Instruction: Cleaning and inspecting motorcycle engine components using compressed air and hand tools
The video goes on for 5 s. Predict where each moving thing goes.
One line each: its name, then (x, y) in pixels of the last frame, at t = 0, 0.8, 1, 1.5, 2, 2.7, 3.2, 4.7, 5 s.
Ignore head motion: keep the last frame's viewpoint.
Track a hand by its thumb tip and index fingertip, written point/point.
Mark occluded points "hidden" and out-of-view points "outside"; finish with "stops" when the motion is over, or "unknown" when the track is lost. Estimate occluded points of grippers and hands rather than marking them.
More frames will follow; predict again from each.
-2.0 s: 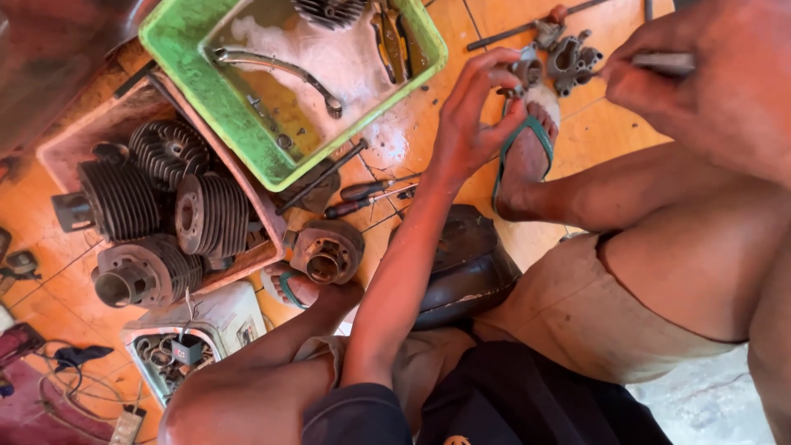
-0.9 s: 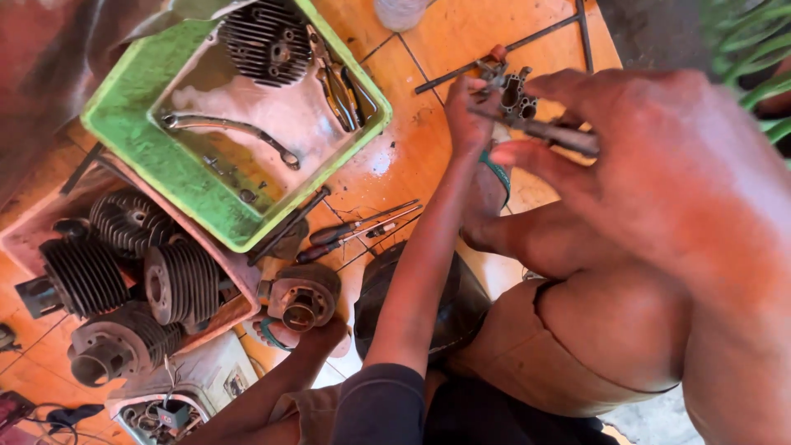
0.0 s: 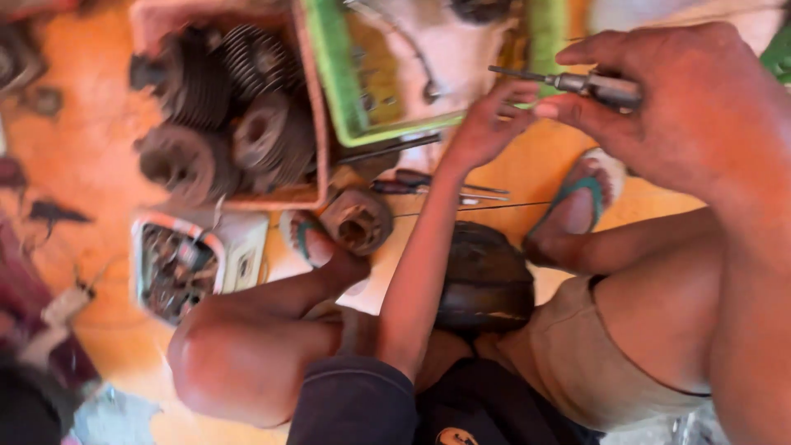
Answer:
metal air blow gun on green coiled hose: (591, 85) (602, 59) (599, 94) (451, 120) (413, 143) (448, 64) (451, 88) (412, 123) (406, 117)
small round metal cup: (517, 108) (336, 150) (330, 120) hidden hidden (389, 26) (402, 71) (391, 107) (388, 96)
left hand: (532, 118)/(532, 91) (348, 141)/(347, 132) (340, 129)/(335, 119) (377, 97)/(375, 101) (377, 88)/(373, 97) (389, 35)/outside (391, 71)/(390, 59) (389, 103)/(385, 115) (388, 96)/(387, 69)
right hand: (554, 110)/(582, 54) (559, 80)/(572, 44) (562, 113)/(575, 64) (440, 144)/(442, 104) (411, 162)/(408, 121) (439, 88)/(441, 54) (442, 108)/(441, 89) (412, 143)/(423, 126) (408, 136)/(422, 121)

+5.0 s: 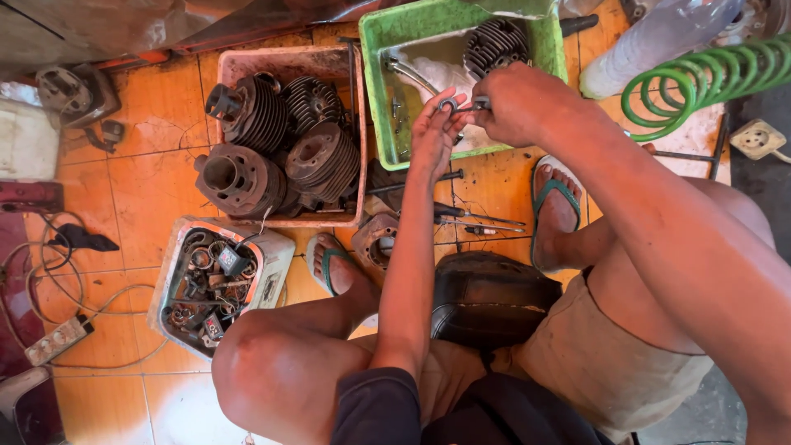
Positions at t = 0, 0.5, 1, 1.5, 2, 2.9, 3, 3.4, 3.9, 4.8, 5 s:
small round metal cup: (447, 108) (442, 112) (451, 106) (455, 102) (451, 99) (450, 101) (449, 100) (441, 102) (441, 112) (434, 127) (434, 127)
left hand: (448, 107)/(451, 88) (443, 110)/(449, 99) (448, 103)/(458, 95) (453, 99)/(464, 93) (451, 97)/(459, 89) (442, 96)/(458, 90) (441, 97)/(455, 94) (437, 99)/(446, 88) (436, 96)/(448, 91) (427, 98)/(442, 111) (429, 100)/(441, 110)
right hand: (479, 117)/(490, 111) (485, 110)/(485, 111) (481, 108)/(491, 108) (486, 110)/(494, 103) (483, 103)/(490, 97) (481, 105)/(485, 99) (479, 101)/(480, 93) (482, 106)/(488, 105) (478, 119)/(475, 95) (476, 123)/(479, 122) (473, 123)/(479, 119)

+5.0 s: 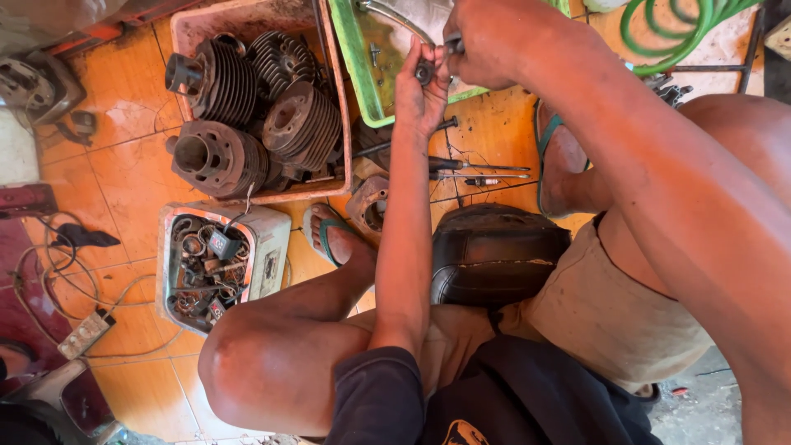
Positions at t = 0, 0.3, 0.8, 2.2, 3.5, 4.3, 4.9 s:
metal air blow gun on green coiled hose: (454, 46) (450, 45) (450, 56) hidden hidden outside (591, 120)
small round metal cup: (424, 70) (426, 70) (427, 77) (422, 83) (422, 86) (495, 85) (543, 85)
left hand: (414, 39)/(429, 49) (416, 39)/(430, 49) (422, 47)/(434, 48) (412, 59)/(423, 58) (412, 63)/(426, 68) (443, 87)/(454, 71) (538, 86)/(536, 85)
right hand: (462, 60)/(470, 53) (459, 56)/(468, 52) (458, 71)/(466, 72) unknown

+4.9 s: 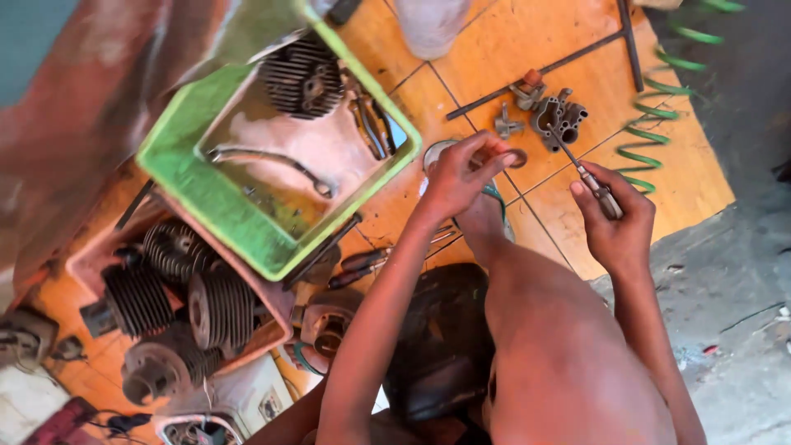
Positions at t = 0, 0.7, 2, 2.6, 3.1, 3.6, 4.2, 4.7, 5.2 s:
metal air blow gun on green coiled hose: (596, 188) (571, 193) (599, 197) (597, 198) (617, 191) (611, 207) (451, 254) (278, 305) (247, 256)
small round metal cup: (514, 158) (531, 118) (526, 132) (530, 136) hidden hidden hidden hidden hidden
left hand: (507, 163)/(505, 158) (517, 126)/(526, 117) (512, 144)/(521, 137) (517, 147)/(534, 131) (564, 127)/(573, 114) (557, 160)/(568, 134) (290, 313)/(264, 267) (251, 226)/(241, 210) (221, 146)/(207, 124)
right hand: (575, 189)/(583, 169) (554, 194)/(565, 174) (576, 194)/(586, 172) (574, 199)/(583, 176) (598, 183)/(613, 168) (589, 206)/(604, 183) unknown

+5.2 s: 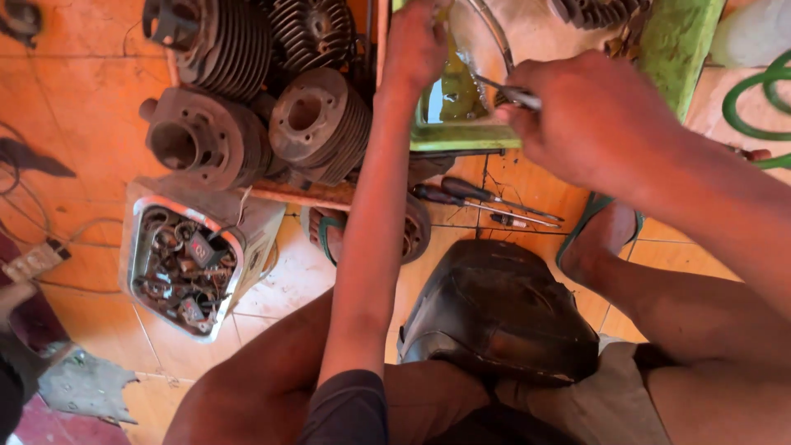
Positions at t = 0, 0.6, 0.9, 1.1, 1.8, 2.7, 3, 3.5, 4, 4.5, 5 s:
metal air blow gun on green coiled hose: (517, 95) (523, 74) (517, 71) (528, 48) (522, 226) (428, 212) (424, 209) (434, 203) (441, 204) (592, 205) (689, 336)
small bolt-like carburetor jet: hidden hidden hidden hidden (392, 104) (382, 118) (387, 124) (394, 136) (397, 141) stops
left hand: (435, 30)/(445, 1) (438, 47)/(437, 43) (435, 54)/(436, 26) (444, 25)/(439, 17) (379, 109)/(373, 91) (367, 120)/(374, 101) (366, 119)/(382, 102) (368, 122)/(386, 114) (374, 127)/(385, 124) (374, 131)/(382, 129) (379, 128)/(388, 125)
right hand: (516, 109)/(520, 93) (518, 89)/(522, 72) (508, 88)/(517, 69) (519, 73)/(518, 40) (478, 231)/(486, 180) (408, 213)/(412, 189) (407, 211)/(409, 189) (418, 203)/(420, 187) (438, 217)/(426, 178) (553, 204)/(600, 146) (694, 308)/(695, 227)

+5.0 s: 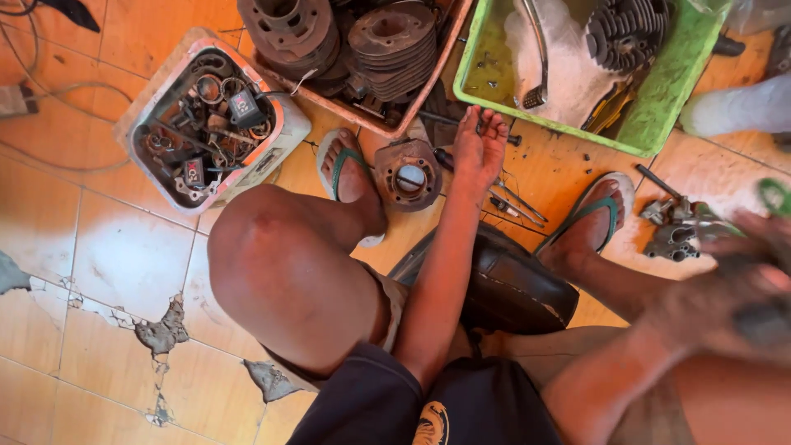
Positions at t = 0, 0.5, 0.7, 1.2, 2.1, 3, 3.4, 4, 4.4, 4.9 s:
metal air blow gun on green coiled hose: (756, 309) (528, 185) (525, 183) (524, 182) (525, 185) (526, 188) (532, 187) (532, 185) stops
left hand: (468, 108)/(477, 108) (454, 109)/(473, 108) (456, 108)/(475, 110) (466, 103)/(478, 106) (469, 108)/(474, 119) (472, 111)/(476, 120) (470, 113)/(476, 111) (483, 115)/(493, 111) (482, 117)/(489, 118) (486, 118)/(493, 120)
right hand: (781, 276)/(781, 226) (511, 193)/(521, 197) (510, 184)/(519, 195) (506, 188)/(521, 197) (506, 191)/(524, 197) (508, 192)/(526, 200) (513, 192)/(533, 203) (514, 189)/(535, 201) stops

